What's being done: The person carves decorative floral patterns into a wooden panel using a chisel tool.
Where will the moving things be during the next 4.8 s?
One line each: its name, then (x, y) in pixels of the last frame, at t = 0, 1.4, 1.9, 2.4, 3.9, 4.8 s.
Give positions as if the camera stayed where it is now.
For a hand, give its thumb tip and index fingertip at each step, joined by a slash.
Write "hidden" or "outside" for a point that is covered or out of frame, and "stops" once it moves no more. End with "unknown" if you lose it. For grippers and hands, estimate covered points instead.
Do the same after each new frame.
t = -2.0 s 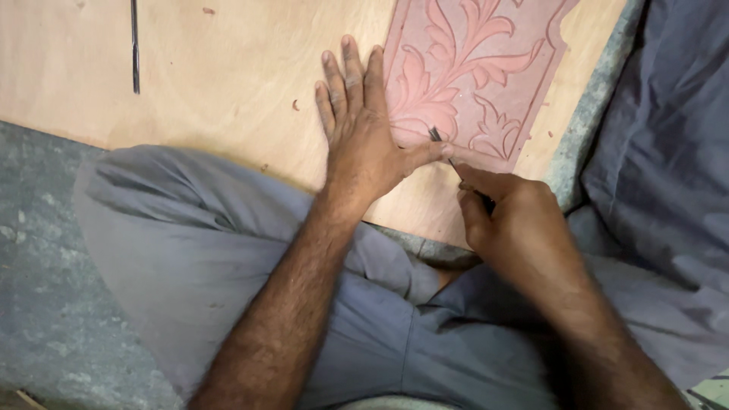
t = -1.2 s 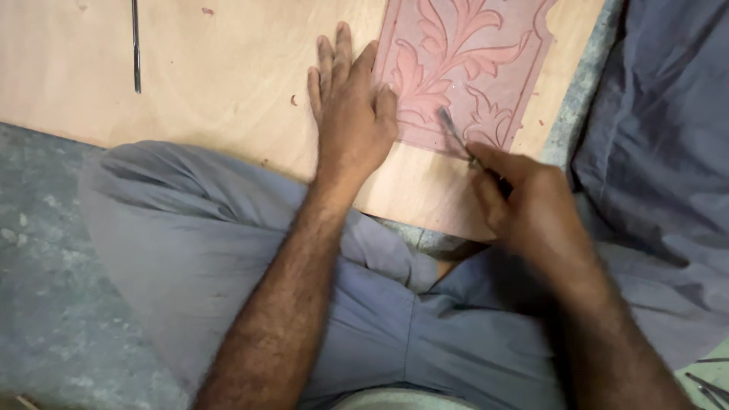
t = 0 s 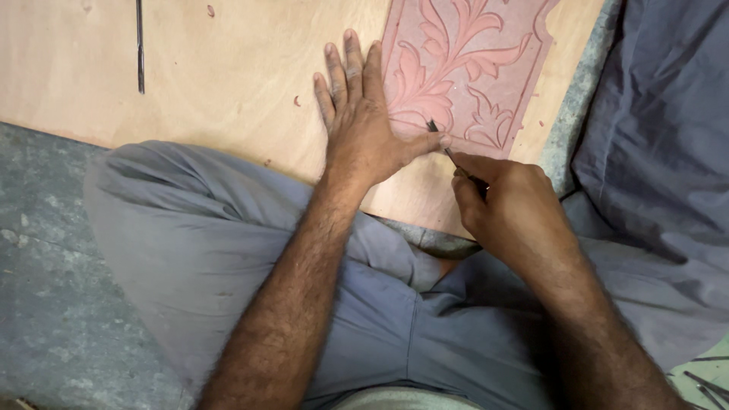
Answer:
metal carving chisel with dark handle: (459, 166) (487, 162) (463, 147) (461, 131) (486, 169) (471, 138)
left hand: (444, 148)/(368, 46) (397, 89)/(366, 35) (446, 123)/(363, 36) (436, 119)/(364, 40) (440, 141)/(366, 46) (450, 125)/(365, 43)
right hand: (457, 182)/(454, 158) (487, 176)/(480, 147) (472, 166)/(462, 139) (478, 155)/(457, 131) (487, 191)/(483, 154) (490, 160)/(468, 137)

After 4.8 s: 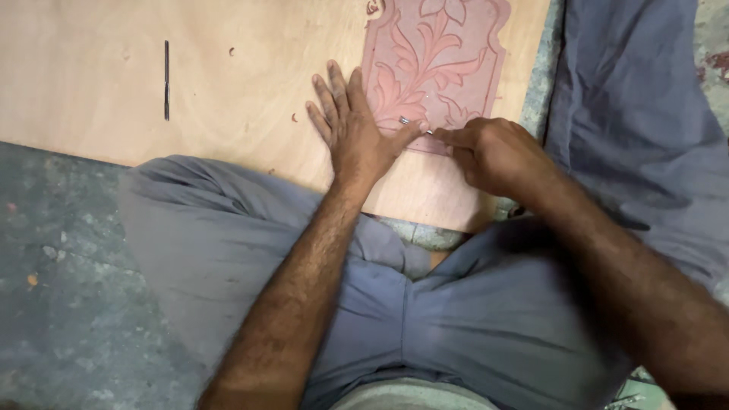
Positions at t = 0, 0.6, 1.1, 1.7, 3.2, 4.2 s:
metal carving chisel with dark handle: (440, 136) (459, 141) (430, 155) (430, 154) (451, 140) (438, 119)
left hand: (424, 129)/(350, 70) (379, 111)/(359, 77) (423, 142)/(357, 70) (424, 142)/(354, 71) (398, 114)/(356, 72) (421, 119)/(355, 69)
right hand: (457, 152)/(437, 135) (464, 155)/(455, 129) (432, 167)/(430, 161) (434, 166)/(428, 154) (459, 152)/(447, 132) (470, 133)/(438, 117)

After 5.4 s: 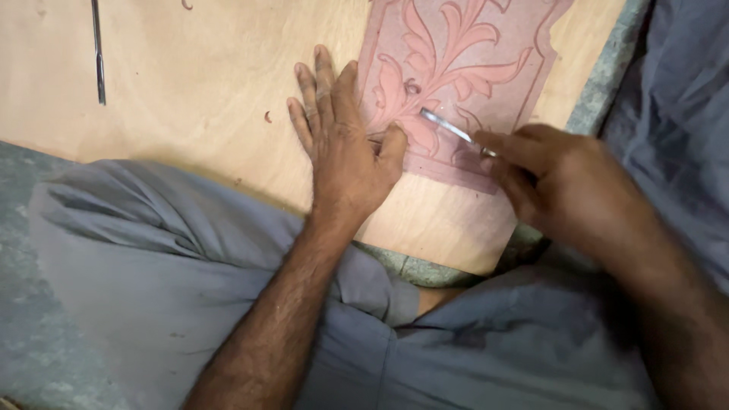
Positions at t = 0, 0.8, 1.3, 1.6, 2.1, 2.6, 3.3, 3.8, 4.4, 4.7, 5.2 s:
metal carving chisel with dark handle: (481, 147) (448, 166) (471, 160) (452, 186) (446, 166) (455, 128) (446, 183) (444, 152) (493, 117) (529, 147) (482, 183)
left hand: (390, 134)/(345, 66) (429, 150)/(345, 65) (400, 142)/(343, 65) (417, 150)/(347, 65) (431, 152)/(344, 65) (402, 145)/(344, 66) (434, 160)/(344, 66) (427, 145)/(343, 68) (395, 171)/(398, 144) (406, 187)/(412, 142) (382, 142)/(359, 91)
right hand: (489, 170)/(477, 138) (473, 192)/(447, 164) (481, 188)/(467, 150) (463, 213)/(448, 175) (469, 194)/(447, 168) (484, 163)/(453, 131) (460, 206)/(447, 178) (479, 177)/(448, 154) (508, 146)/(491, 115) (534, 172)/(526, 136) (488, 202)/(479, 170)

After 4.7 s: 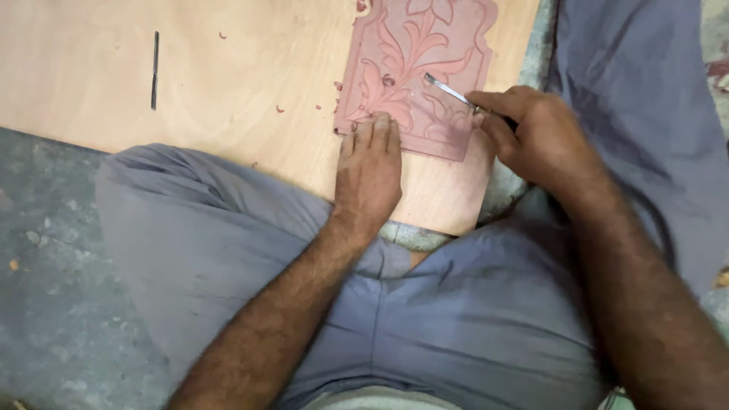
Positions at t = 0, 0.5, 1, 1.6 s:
metal carving chisel with dark handle: (474, 105) (444, 139) (429, 138) (425, 128)
left hand: (389, 156)/(391, 119) (368, 120)/(348, 79) (418, 137)/(342, 72) (410, 131)/(343, 74)
right hand: (480, 124)/(471, 97) (450, 153)/(441, 130) (441, 151)/(430, 135) (443, 147)/(423, 129)

